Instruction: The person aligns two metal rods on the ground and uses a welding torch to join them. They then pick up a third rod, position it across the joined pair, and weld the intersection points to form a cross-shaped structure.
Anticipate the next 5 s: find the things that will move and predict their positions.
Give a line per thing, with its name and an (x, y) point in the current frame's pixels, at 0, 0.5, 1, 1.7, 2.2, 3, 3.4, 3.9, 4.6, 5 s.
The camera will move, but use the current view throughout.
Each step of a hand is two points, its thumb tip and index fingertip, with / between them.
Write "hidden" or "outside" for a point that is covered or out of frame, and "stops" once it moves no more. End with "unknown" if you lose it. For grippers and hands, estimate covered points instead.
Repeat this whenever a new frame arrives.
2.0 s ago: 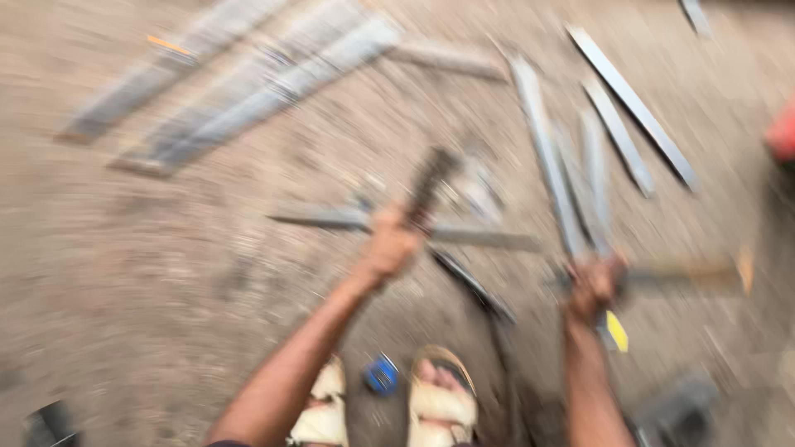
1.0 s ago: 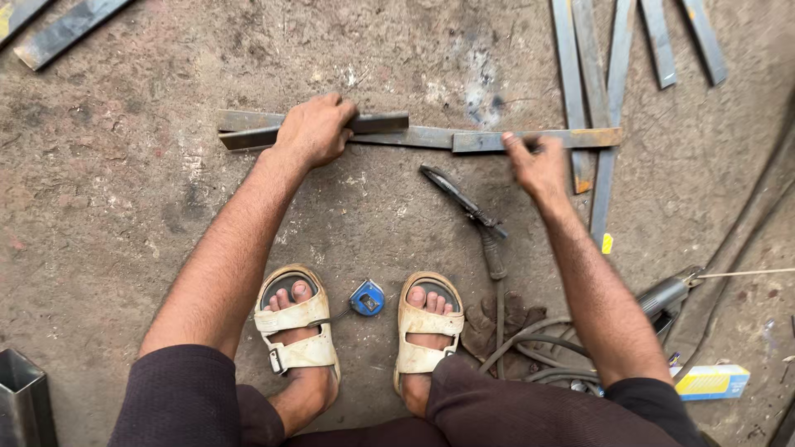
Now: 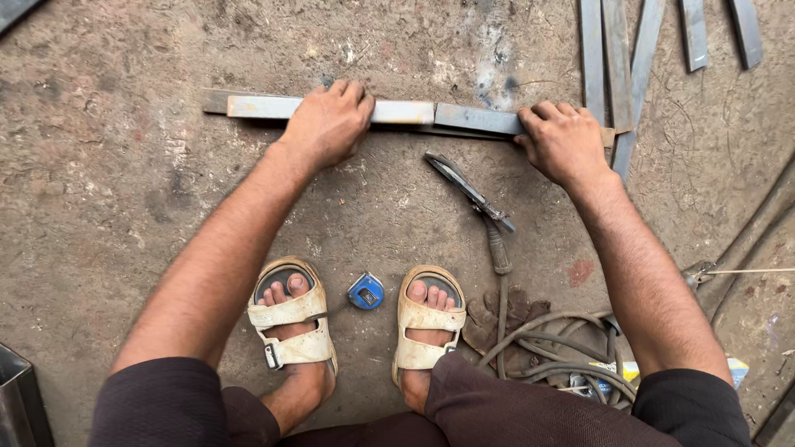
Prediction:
left hand: (353, 121)/(357, 102) (354, 114)/(361, 100) (366, 137)/(363, 103) (367, 136)/(364, 103) (369, 136)/(363, 105) (419, 139)/(416, 109) (416, 146)/(417, 107) (414, 142)/(413, 111) (415, 142)/(413, 112) (411, 150)/(414, 100)
right hand: (519, 142)/(527, 115) (519, 148)/(525, 122) (510, 149)/(515, 121) (507, 148)/(515, 123) (510, 148)/(514, 123) (510, 146)/(516, 120) (512, 152)/(522, 110) (542, 155)/(555, 131) (533, 159)/(550, 121) (511, 151)/(523, 127)

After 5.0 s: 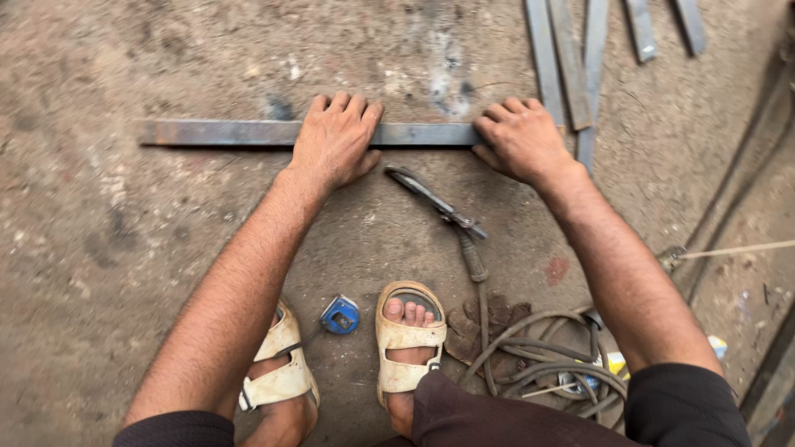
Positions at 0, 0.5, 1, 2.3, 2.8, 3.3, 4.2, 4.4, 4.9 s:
longer flat steel bar: (281, 133) (274, 135) (267, 135) (268, 134) (271, 139) (283, 140) (284, 140) (276, 144) (301, 136)
welding electrode holder with rod: (665, 263) (665, 263) (665, 263) (665, 263) (665, 263) (665, 263) (665, 263) (665, 263) (660, 287)
left hand: (374, 160)/(372, 108) (211, 155)/(196, 121) (203, 149)/(177, 118) (160, 144)/(147, 117) (249, 172)/(235, 107) (336, 148)/(325, 133) (336, 159)/(331, 132) (333, 159)/(323, 126) (316, 157)/(304, 123)
right hand: (477, 151)/(487, 126) (480, 157)/(488, 129) (477, 158)/(485, 131) (482, 160)/(488, 132) (469, 160)/(478, 125) (457, 155)/(463, 127) (453, 162)/(456, 121) (502, 196)/(527, 162) (651, 272)/(689, 289)

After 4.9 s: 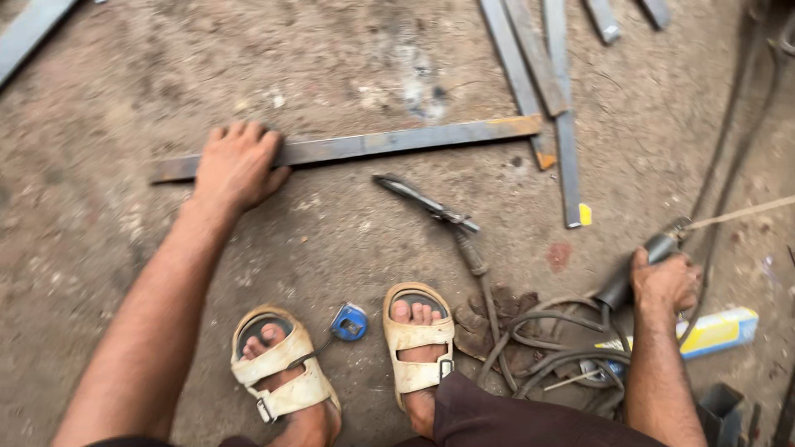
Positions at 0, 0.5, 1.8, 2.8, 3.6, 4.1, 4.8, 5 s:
welding ground clamp: (432, 206) (432, 206) (461, 176) (462, 159) (514, 178) (515, 183) (507, 176) (495, 182)
welding electrode holder with rod: (643, 264) (683, 267) (608, 261) (630, 272) (634, 272) (634, 275) (632, 268) (613, 274)
left hand: (285, 174)/(269, 143) (292, 170)/(277, 148) (476, 204)/(489, 186) (503, 175)/(479, 154) (499, 181)/(491, 169) (509, 166)/(497, 167) (522, 171)/(497, 147) (501, 186)/(457, 153)
right hand: (636, 250)/(676, 263) (680, 251)/(687, 240) (590, 275)/(614, 236) (610, 293)/(644, 246) (616, 288)/(649, 245) (616, 292)/(651, 250) (610, 289)/(647, 246) (605, 293)/(623, 246)

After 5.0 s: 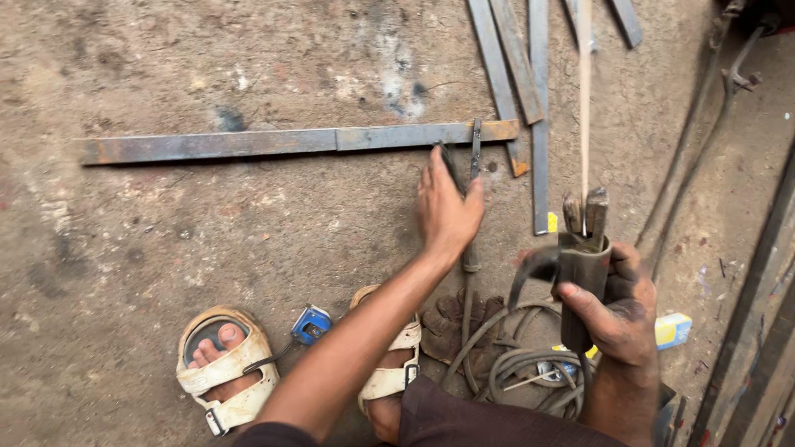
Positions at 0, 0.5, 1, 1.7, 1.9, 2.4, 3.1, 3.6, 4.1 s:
welding electrode holder with rod: (583, 273) (585, 302) (595, 300) (608, 293) (609, 291) (585, 319) (589, 322) (603, 329) (614, 331)
left hand: (475, 183)/(433, 148) (340, 159)/(349, 124) (379, 145)/(386, 119) (463, 143)/(463, 120) (463, 140)/(461, 120) (423, 178)/(423, 154) (427, 144)/(426, 117) (411, 152)/(414, 116) (413, 143)/(417, 115)
right hand: (572, 291)/(590, 247) (584, 314)/(574, 274) (589, 312)/(587, 268) (604, 309)/(601, 270) (606, 307)/(608, 271) (587, 335)/(576, 289) (583, 337)/(577, 300) (597, 335)/(599, 306) (606, 343)/(608, 303)

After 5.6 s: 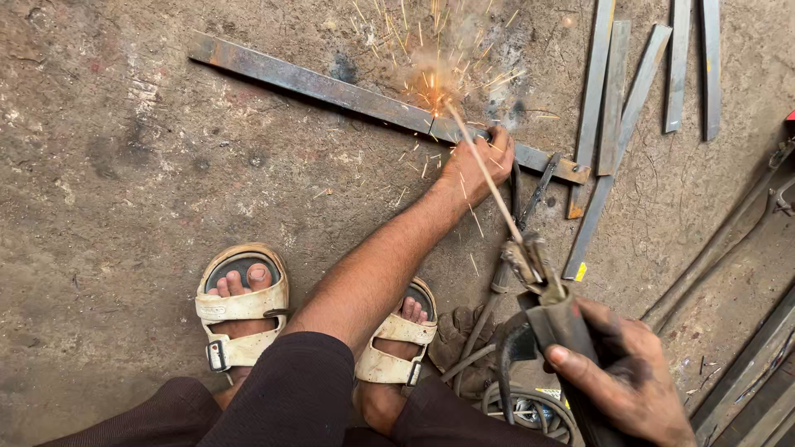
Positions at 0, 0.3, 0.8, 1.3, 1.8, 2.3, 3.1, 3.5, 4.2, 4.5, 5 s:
welding electrode holder with rod: (562, 333) (553, 329) (551, 328) (560, 330) (545, 324) (542, 321) (572, 351) (607, 338) (653, 302) (655, 304) (548, 366)
left hand: (490, 158)/(503, 134) (496, 159)/(504, 134) (499, 153)/(498, 136) (491, 158)/(500, 135) (488, 160)/(499, 131) (492, 155)/(500, 131) (373, 86)/(391, 72) (295, 97)/(282, 52) (276, 83)/(269, 43) (263, 79)/(257, 39) (228, 70)/(230, 22)
right hand: (555, 355)/(553, 309) (548, 352)/(551, 306) (544, 354)/(548, 310) (554, 354)/(560, 311) (542, 347)/(545, 305) (541, 348)/(547, 303) (565, 368)/(565, 322) (592, 345)/(610, 307) (636, 294)/(665, 302) (631, 308)/(654, 293) (542, 386)/(543, 333)

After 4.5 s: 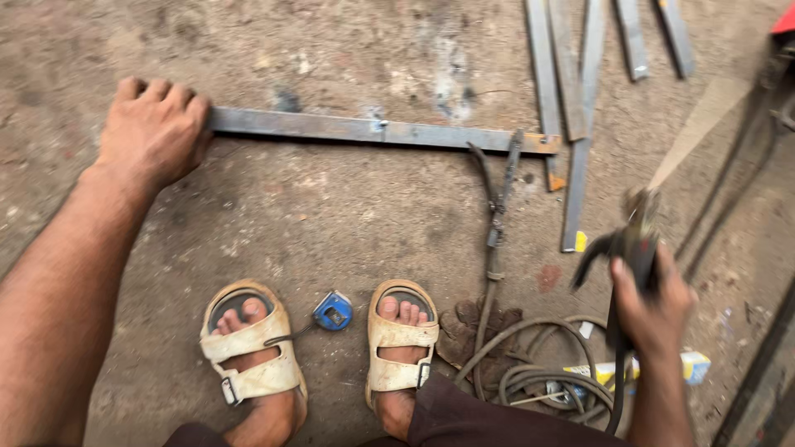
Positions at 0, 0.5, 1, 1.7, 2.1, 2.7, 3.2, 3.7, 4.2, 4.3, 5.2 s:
longer flat steel bar: (271, 123) (271, 128) (259, 127) (261, 130) (270, 121) (257, 122) (257, 152) (301, 184) (397, 159) (401, 155) (555, 207)
flat steel bar with rusty tip: (471, 138) (466, 144) (459, 145) (457, 144) (476, 139) (471, 136) (465, 122) (486, 135) (504, 29) (513, 29) (567, 50)
welding ground clamp: (499, 196) (499, 196) (499, 196) (499, 196) (499, 196) (494, 184) (477, 195) stops
welding electrode holder with rod: (634, 261) (516, 345) (497, 338) (560, 304) (672, 242) (629, 231) stops
left hand: (208, 137)/(196, 105) (180, 137)/(173, 97) (175, 134)/(171, 105) (169, 139)/(166, 103) (189, 129)/(178, 105) (151, 121)/(163, 91) (175, 159)/(167, 149) (275, 215)/(237, 200) (382, 200)/(349, 214) (395, 193)/(359, 204) (557, 144)/(586, 192)
right hand: (618, 270)/(642, 250) (524, 367)/(517, 313) (506, 362)/(502, 310) (555, 317)/(565, 279) (651, 240)/(685, 238) (479, 176)/(536, 150) (490, 185)/(528, 164) (499, 187)/(511, 184) (555, 199)/(555, 198) (568, 205)/(566, 206) (518, 211)/(521, 195)

